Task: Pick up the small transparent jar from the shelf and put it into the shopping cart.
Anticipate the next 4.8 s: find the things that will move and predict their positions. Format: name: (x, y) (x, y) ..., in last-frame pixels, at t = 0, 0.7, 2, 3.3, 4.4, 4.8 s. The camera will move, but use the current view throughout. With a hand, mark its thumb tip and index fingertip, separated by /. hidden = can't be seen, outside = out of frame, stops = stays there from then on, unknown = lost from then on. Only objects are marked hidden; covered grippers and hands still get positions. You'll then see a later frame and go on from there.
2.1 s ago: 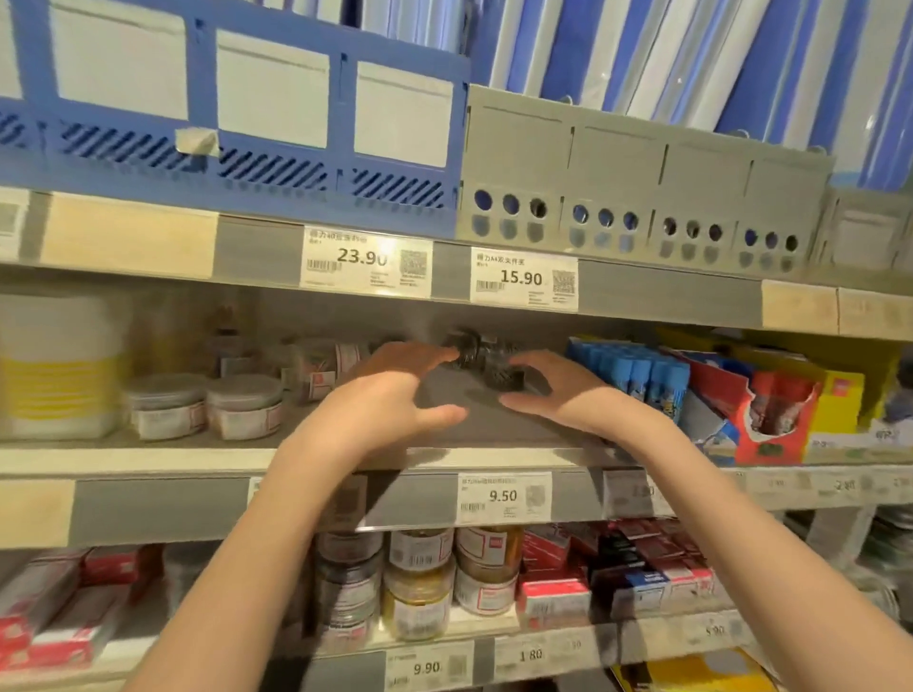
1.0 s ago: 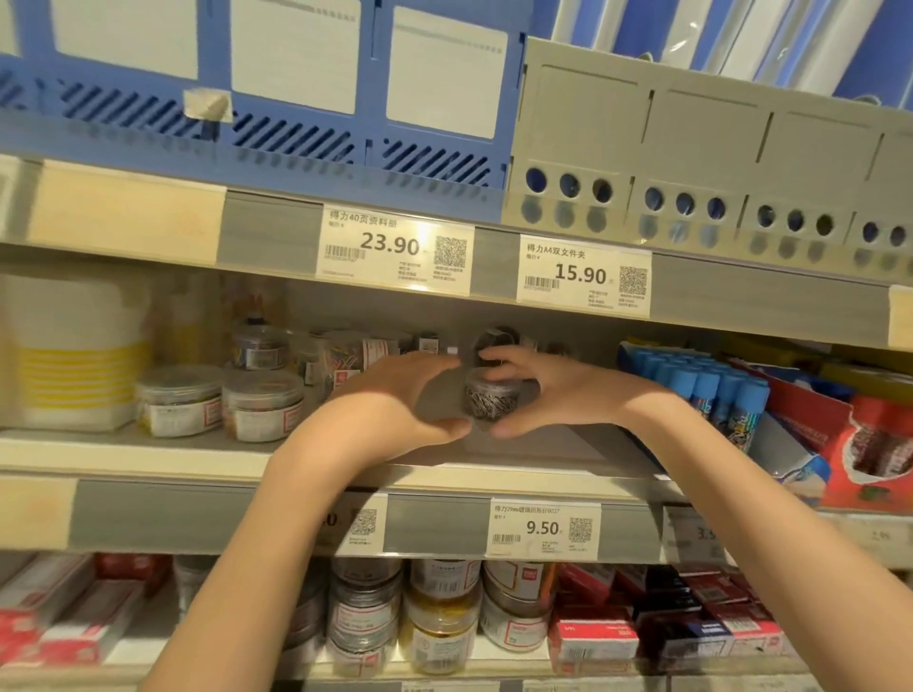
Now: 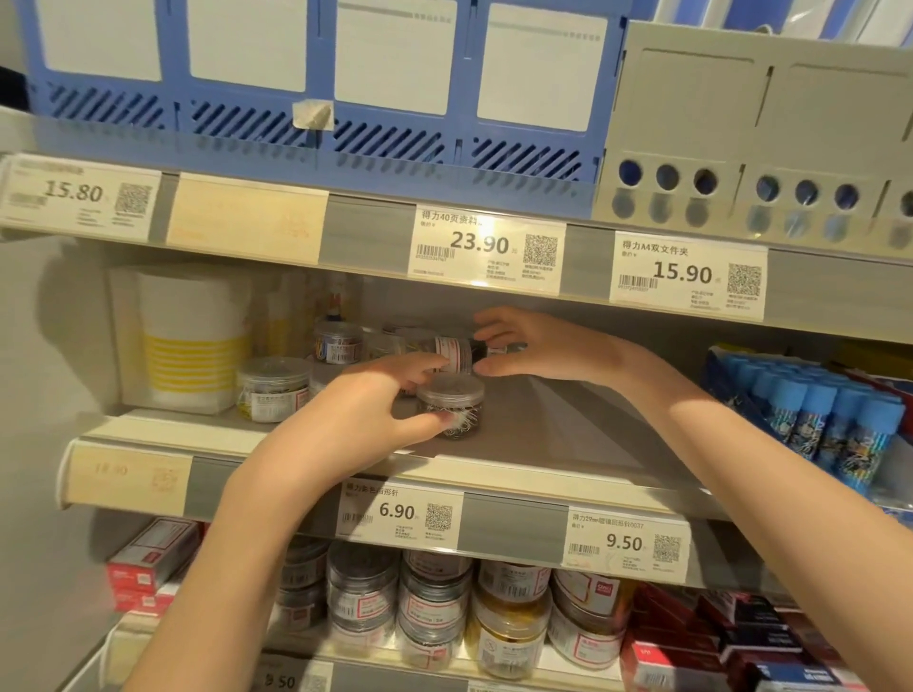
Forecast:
small clear jar of metal clips: (451, 405) (447, 405) (500, 423) (454, 408) (470, 420) (484, 424)
small clear jar of colored clips: (445, 354) (464, 354) (515, 371) (462, 358) (482, 371) (499, 375)
small clear jar with white label: hidden hidden hidden (493, 349) (552, 419) (551, 423)
left hand: (460, 409)/(460, 346) (453, 421)/(450, 381) (522, 409)/(511, 344) (466, 389)/(449, 325) (485, 396)/(469, 329) (497, 404)/(487, 331)
right hand: (475, 368)/(470, 318) (467, 386)/(460, 343) (531, 380)/(517, 312) (499, 368)/(491, 324) (538, 406)/(523, 379) (570, 407)/(559, 378)

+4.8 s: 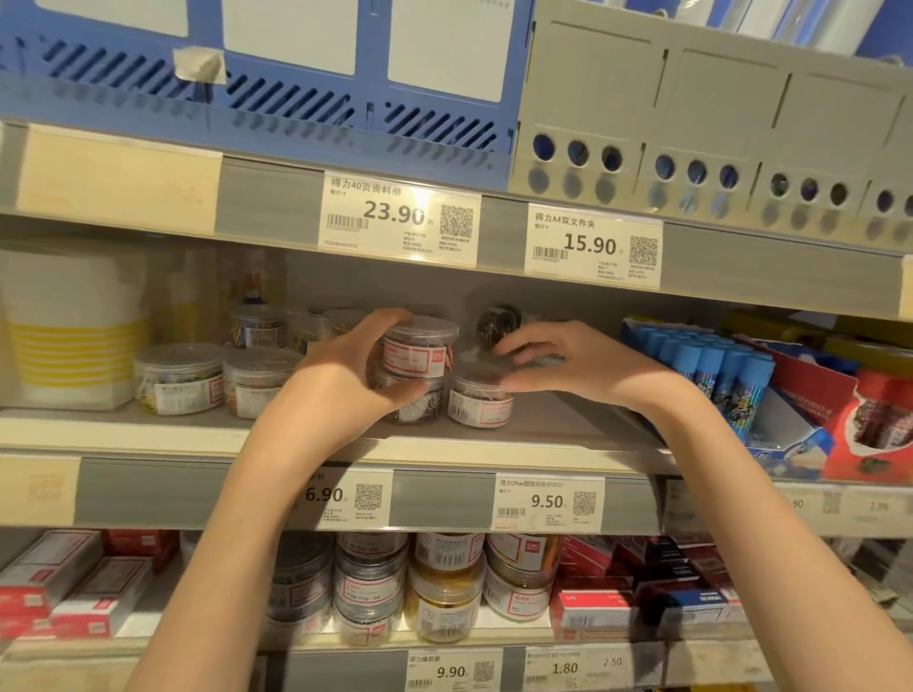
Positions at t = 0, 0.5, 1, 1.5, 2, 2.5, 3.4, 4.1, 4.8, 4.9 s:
small clear jar of metal clips: (415, 401) (419, 402) (419, 402) (420, 403) (420, 402) (418, 402) (406, 401) (416, 391) (763, 624) outside
small clear jar of colored clips: (418, 348) (422, 349) (423, 350) (423, 350) (423, 350) (423, 351) (431, 354) (417, 349) (748, 565) (838, 649)
small clear jar with white label: (481, 397) (483, 398) (483, 398) (483, 398) (483, 398) (483, 398) (483, 405) (474, 396) (829, 614) outside
small clear jar of metal clips: hidden (533, 333) (533, 332) (526, 345) (513, 338) (491, 351) (483, 355) (505, 364) outside outside
left hand: (427, 381)/(415, 308) (430, 384)/(421, 308) (430, 385)/(423, 311) (432, 381)/(421, 308) (431, 384)/(421, 309) (431, 389)/(425, 319) (432, 420)/(450, 319) (435, 405)/(434, 330) (798, 663)/(796, 509) outside/(884, 592)
right hand: (498, 380)/(488, 353) (534, 347)/(534, 298) (527, 356)/(529, 320) (520, 368)/(516, 336) (505, 338)/(499, 323) (466, 372)/(450, 327) (472, 412)/(451, 358) (468, 404)/(503, 344) (850, 663)/outside outside

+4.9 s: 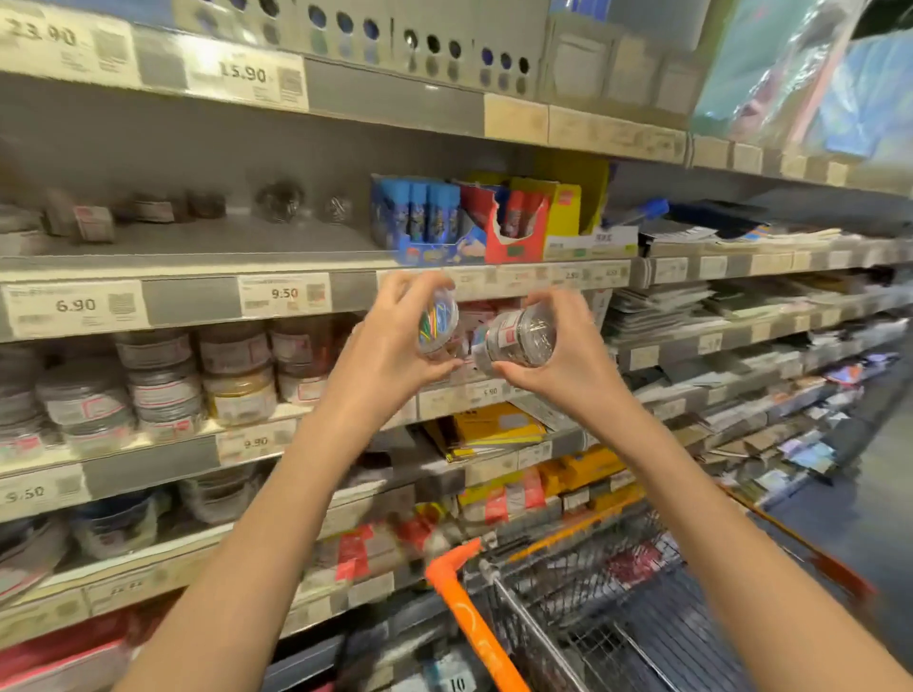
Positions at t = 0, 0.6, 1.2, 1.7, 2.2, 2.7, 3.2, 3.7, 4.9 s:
small clear jar of colored clips: (437, 320) (634, 496) (636, 601) (618, 661) (608, 672) (616, 676) hidden hidden hidden
small clear jar with white label: (492, 345) (671, 531) (670, 644) outside outside outside hidden hidden hidden
small clear jar of metal clips: (525, 337) (699, 530) (691, 640) outside outside outside hidden hidden hidden
left hand: (464, 366)/(454, 285) (649, 533)/(646, 472) (628, 619)/(646, 602) (612, 682)/(624, 653) outside/(620, 671) (617, 691)/(624, 668) (641, 667)/(653, 633) (674, 598)/(685, 565) (512, 426)/(513, 377)
right hand: (491, 364)/(520, 307) (667, 537)/(702, 501) (666, 636)/(694, 632) outside outside outside (660, 681)/(689, 678) (695, 601)/(722, 591) (524, 442)/(525, 389)

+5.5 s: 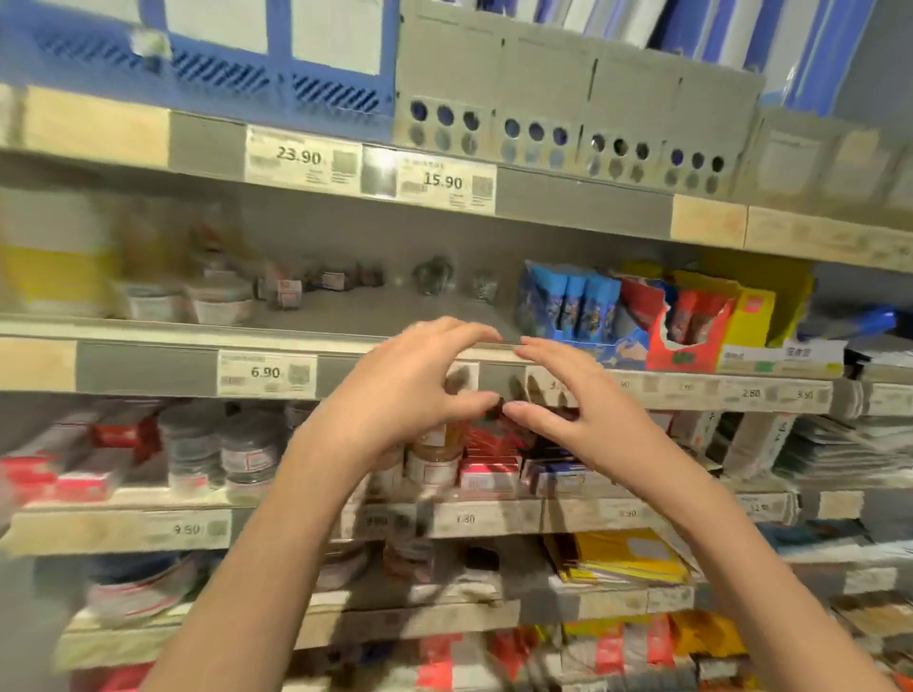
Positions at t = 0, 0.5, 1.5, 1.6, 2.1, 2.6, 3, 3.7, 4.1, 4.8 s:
small clear jar of metal pins: (432, 275) (432, 275) (426, 275) (426, 276) (417, 279) (409, 291) (391, 316) (381, 315) stops
left hand: (502, 395)/(507, 328) (382, 306)/(378, 267) (370, 280)/(377, 247) (371, 280)/(378, 248) (369, 283)/(373, 253) (376, 291)/(379, 262) (384, 297)/(391, 276) (376, 295)/(378, 289) stops
right hand: (505, 408)/(504, 342) (411, 308)/(427, 270) (406, 298)/(424, 261) (414, 296)/(424, 262) (410, 289)/(407, 260) (397, 303)/(386, 264) (383, 323)/(392, 290) (451, 298)/(457, 257) (460, 303)/(476, 264) (468, 295)/(478, 271)

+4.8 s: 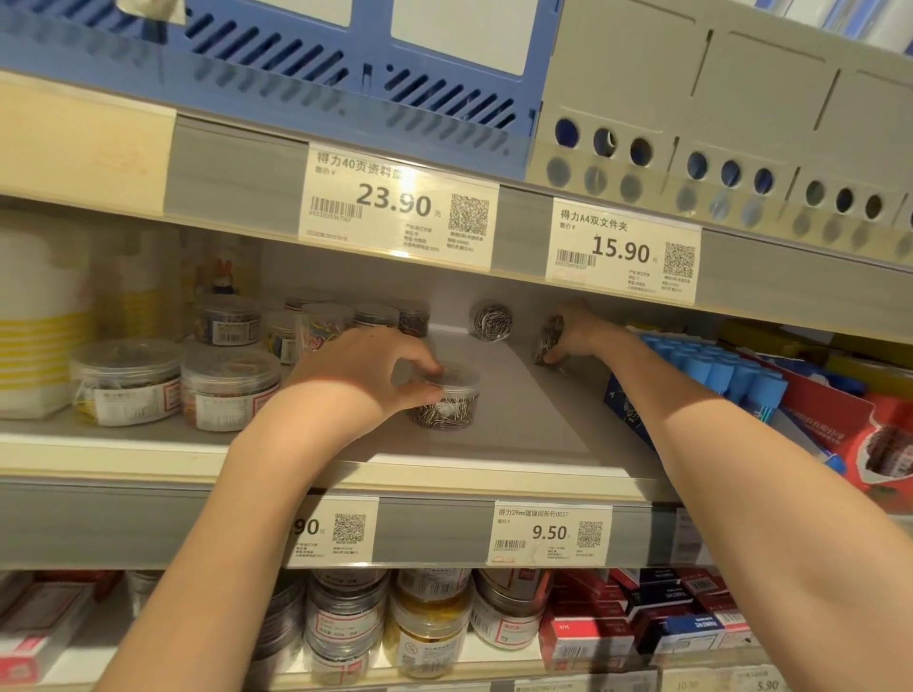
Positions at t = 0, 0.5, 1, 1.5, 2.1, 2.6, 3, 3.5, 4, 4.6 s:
small clear jar of metal pins: (447, 399) (447, 400) (428, 415) (423, 417) (422, 424) (419, 421) (396, 410) stops
small clear jar of metal pins: (551, 340) (516, 359) (516, 385) (460, 361) (426, 369) (428, 366) (396, 354) stops
small clear jar of metal pins: (492, 322) (492, 322) (492, 322) (492, 322) (492, 322) (492, 322) (492, 322) (487, 321) (480, 323) (473, 320)
left hand: (448, 383)/(449, 371) (447, 385)/(448, 371) (430, 400)/(424, 380) (429, 415)/(426, 316) (448, 404)/(443, 317) (450, 396)/(433, 317) (423, 383)/(401, 310) stops
right hand: (540, 361)/(549, 329) (512, 382)/(508, 335) (498, 412)/(489, 347) (455, 372)/(438, 310) (435, 386)/(428, 289) (496, 373)/(488, 303) (502, 351)/(495, 307) (480, 348)/(480, 303) (477, 332)/(478, 320) (476, 334)/(470, 306)

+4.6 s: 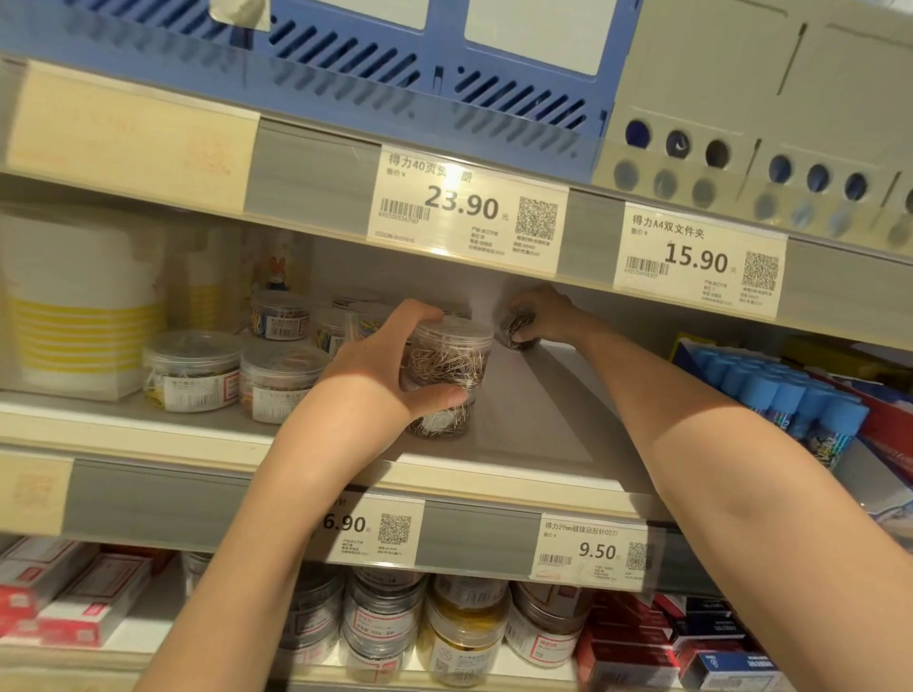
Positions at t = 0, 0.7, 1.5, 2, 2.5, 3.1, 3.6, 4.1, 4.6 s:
small clear jar of metal pins: (441, 412) (442, 413) (438, 416) (422, 427) (392, 417) stops
small clear jar of metal pins: (449, 355) (450, 355) (445, 355) (431, 360) (394, 351) (399, 349) stops
small clear jar of metal pins: (516, 325) (513, 330) (540, 405) (508, 416) (483, 406) stops
small clear jar with red-white label: hidden hidden hidden hidden hidden hidden hidden (463, 347) (545, 396)
left hand: (470, 385)/(451, 309) (473, 386)/(450, 311) (472, 386)/(446, 311) (459, 392)/(428, 317) (427, 384)/(391, 305) (429, 379)/(392, 303) (428, 376)/(387, 299) (427, 376)/(390, 303) (429, 374)/(390, 307)
right hand: (517, 339)/(512, 310) (511, 341)/(503, 317) (525, 415)/(536, 373) (491, 435)/(497, 378) (501, 403)/(487, 361) (456, 346)/(443, 299) (439, 351)/(417, 325) (499, 378)/(459, 330) (557, 417)/(525, 365)

